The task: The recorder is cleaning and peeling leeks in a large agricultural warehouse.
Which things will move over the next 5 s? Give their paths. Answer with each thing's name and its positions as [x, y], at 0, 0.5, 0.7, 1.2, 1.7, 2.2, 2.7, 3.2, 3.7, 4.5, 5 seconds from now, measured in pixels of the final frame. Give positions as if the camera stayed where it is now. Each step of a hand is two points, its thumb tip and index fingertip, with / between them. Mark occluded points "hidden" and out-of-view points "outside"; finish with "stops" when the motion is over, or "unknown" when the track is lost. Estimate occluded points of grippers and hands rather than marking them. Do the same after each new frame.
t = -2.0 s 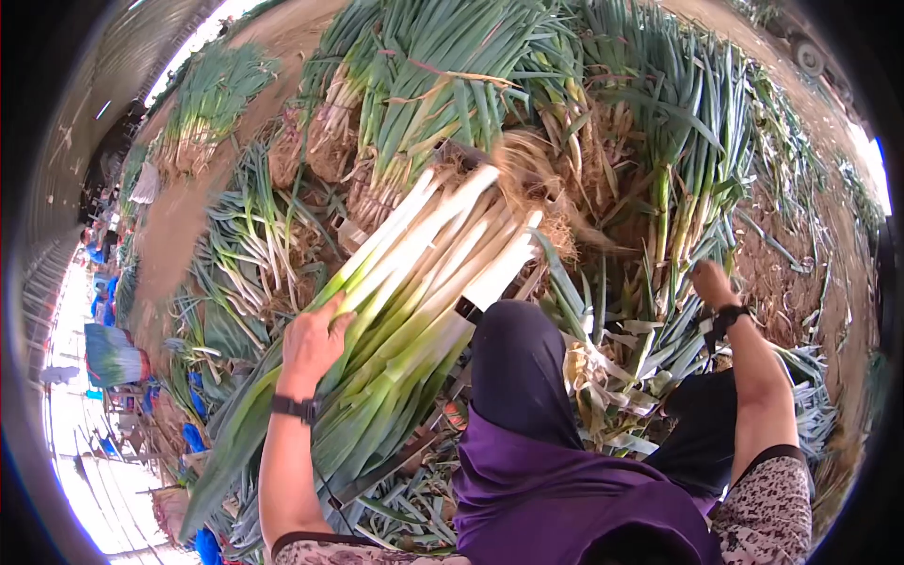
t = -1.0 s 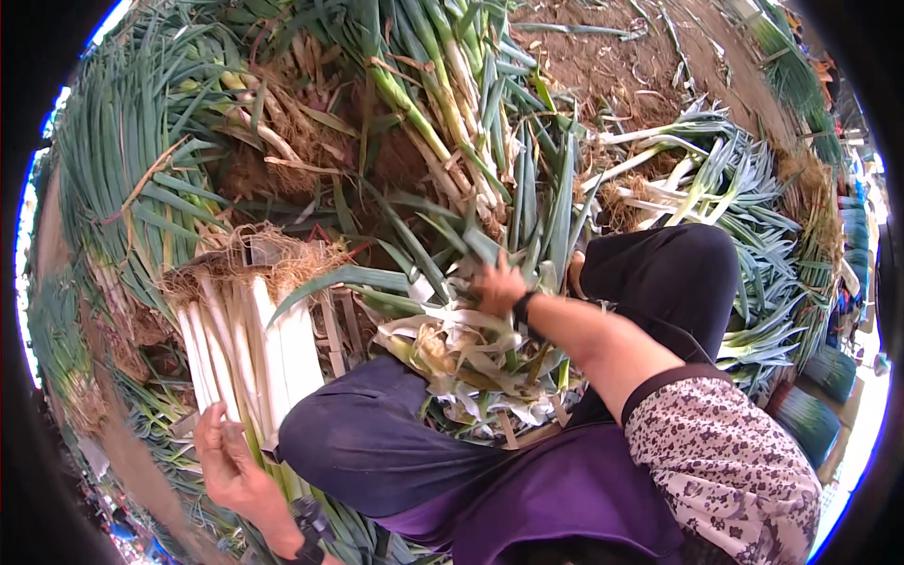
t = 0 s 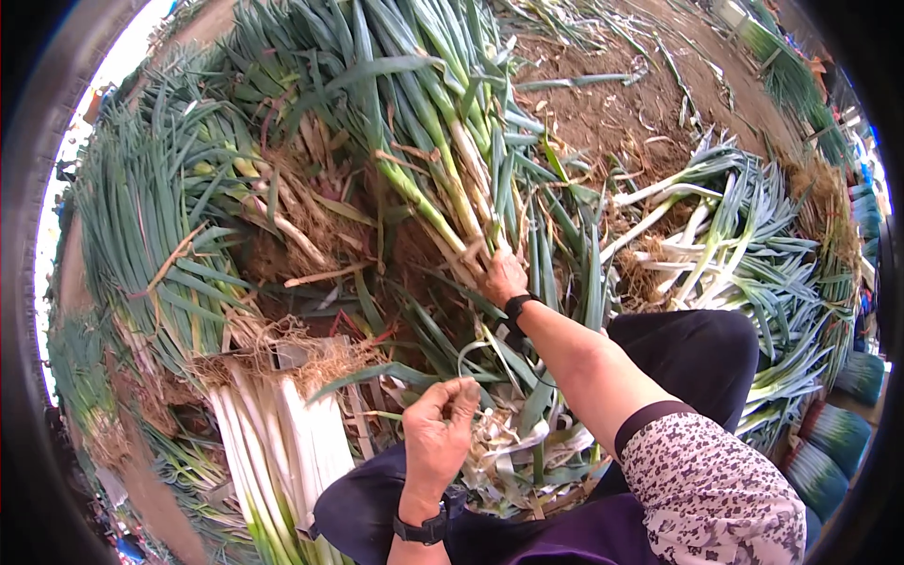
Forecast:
long thick leek: [442, 158] [428, 162] [457, 169] [491, 316] [467, 320] [400, 325] [526, 301] [562, 264] [573, 274] [559, 284] [567, 303]
left hand: [474, 391]/[472, 385] [500, 370]/[491, 373] [454, 299]/[449, 297] [462, 299]/[475, 295] [438, 300]/[441, 306] [366, 317]/[386, 301] [499, 314]/[517, 295] [552, 325]/[546, 289] [590, 342]/[554, 331] [473, 376]/[485, 375] [534, 349]/[537, 347]
right hand: [479, 266]/[496, 259] [467, 305]/[454, 304] [482, 332]/[478, 320] [533, 380]/[542, 392] [472, 303]/[476, 307] [513, 421]/[525, 408] [507, 266]/[497, 263] [559, 210]/[550, 208] [559, 253]/[558, 242] [585, 218]/[558, 227] [597, 207]/[545, 223]

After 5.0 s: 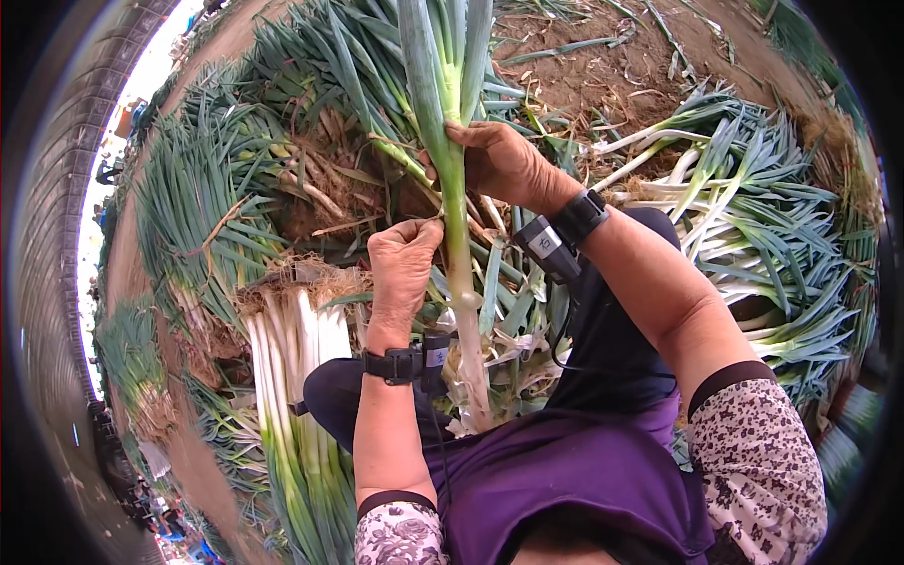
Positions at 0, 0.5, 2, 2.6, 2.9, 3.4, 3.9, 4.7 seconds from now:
long thick leek: [453, 191] [445, 204] [265, 329] [253, 431] [250, 447] [290, 463] [294, 515] [301, 520]
left hand: [438, 227]/[445, 229] [444, 253]/[454, 257] [210, 316]/[223, 296] [187, 474]/[189, 447] [180, 484]/[180, 456] [217, 514]/[239, 473] outside/[240, 531] outside/[244, 541]
right hand: [449, 121]/[425, 140] [446, 137]/[421, 143] [450, 301]/[449, 289] [510, 271]/[507, 260] [432, 357]/[431, 346] [411, 378]/[439, 376] [431, 378]/[419, 356] [413, 354]/[414, 356]

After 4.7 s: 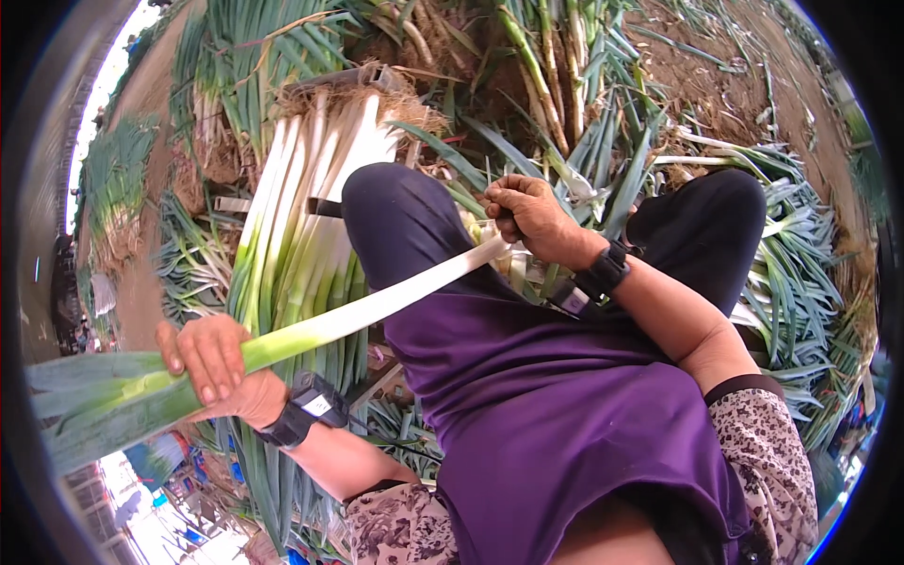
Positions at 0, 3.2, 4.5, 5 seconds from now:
long thick leek: [275, 346] [428, 213] [221, 293] [242, 273]
left hand: [157, 413]/[172, 364] [363, 244]/[349, 238] [244, 345]/[219, 326] [243, 308]/[233, 304]
right hand: [493, 190]/[491, 194] [670, 213]/[668, 192] [338, 94]/[318, 94] [295, 143]/[273, 150]

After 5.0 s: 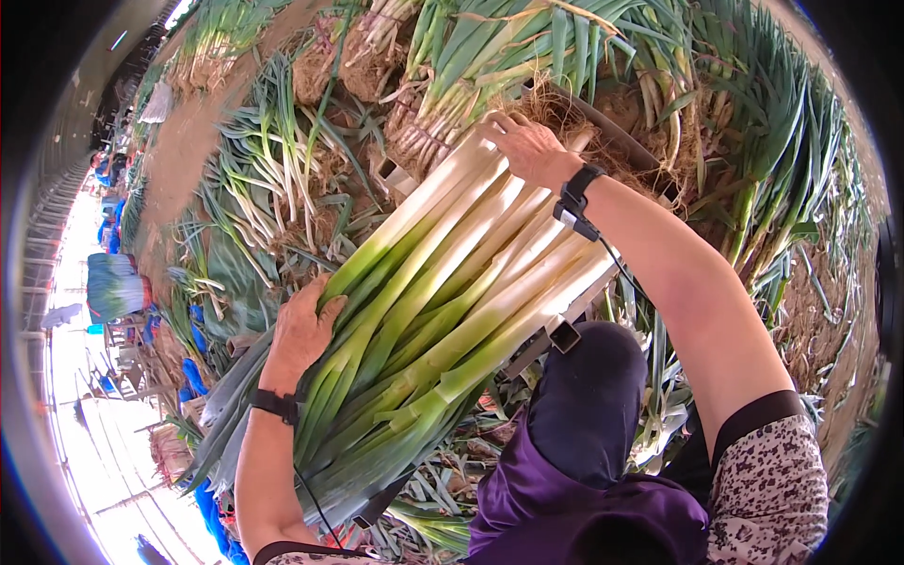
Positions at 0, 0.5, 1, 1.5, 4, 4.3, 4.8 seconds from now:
long thick leek: [379, 254] [438, 236] [438, 236] [438, 236] hidden hidden hidden
leek with a bent leaf: hidden hidden [834, 292] [838, 264] [848, 427] [845, 426] [836, 432]
left hand: [349, 292]/[333, 269] [359, 276]/[358, 254] [695, 320]/[672, 308] [769, 276]/[760, 269] [812, 376]/[806, 373] [803, 379]/[797, 374] [787, 379]/[784, 373]
right hand: [524, 131]/[492, 115] [562, 207]/[552, 153] [683, 325]/[686, 326] [712, 318]/[712, 320] [827, 378]/[833, 363] stops

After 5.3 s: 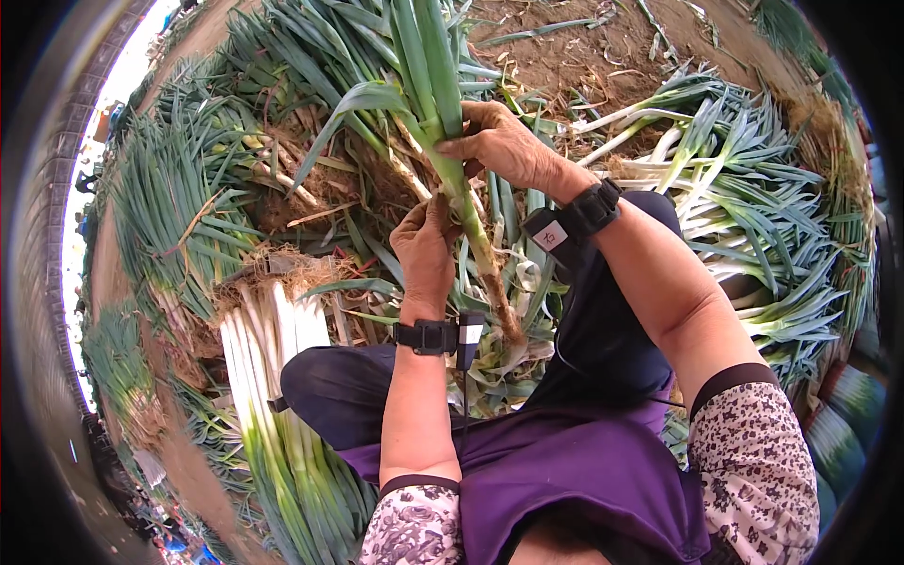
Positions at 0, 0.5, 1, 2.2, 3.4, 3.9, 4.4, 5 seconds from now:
leek with a bent leaf: [445, 158] [451, 154] [442, 172] [466, 142] [484, 129] [484, 142] [494, 143] [539, 134]
left hand: [434, 193]/[450, 195] [448, 239]/[439, 249] [455, 212]/[446, 211] [476, 225]/[472, 228] [494, 239]/[478, 231] [485, 250]/[476, 249] [497, 245]/[483, 243] [486, 277]/[473, 256]
right hand: [442, 148]/[429, 130] [440, 136]/[435, 116] [422, 178]/[443, 172] [448, 123]/[463, 139] [450, 92]/[473, 93] [443, 111]/[470, 102] [455, 88]/[486, 89] [523, 49]/[536, 69]

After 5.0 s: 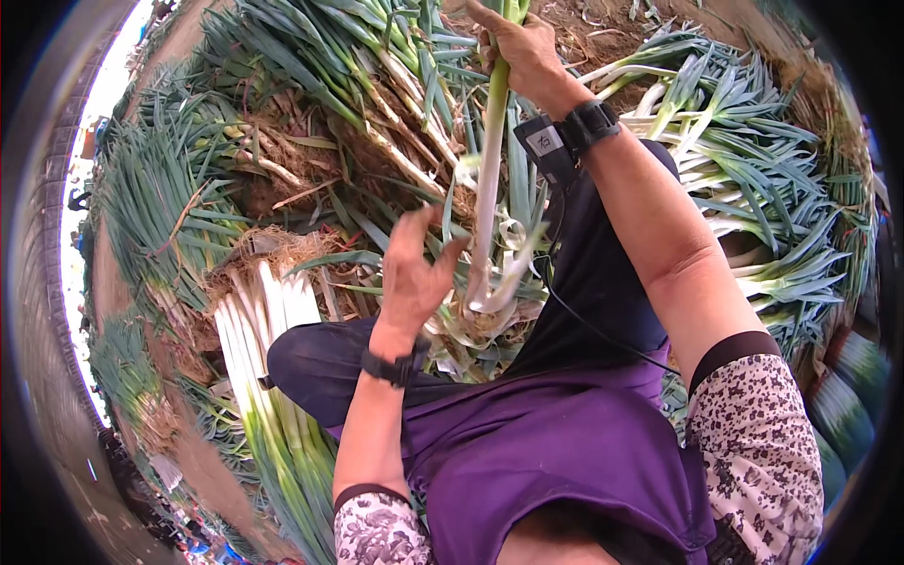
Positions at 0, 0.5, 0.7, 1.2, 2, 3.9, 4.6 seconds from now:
leek with a bent leaf: [499, 85] [523, 83] [523, 88] [591, 61] [584, 81] [571, 68] [356, 86]
left hand: [457, 233]/[442, 212] [449, 244]/[453, 253] [432, 212]/[441, 239] [398, 314]/[386, 326] [444, 342]/[476, 355] [426, 298]/[392, 296] [240, 117]/[259, 106]
right hand: [472, 5]/[489, 22] outside/[515, 11] outside/[515, 17] outside/[596, 10] [596, 15]/[602, 34] [617, 16]/[606, 29] [468, 39]/[450, 61]

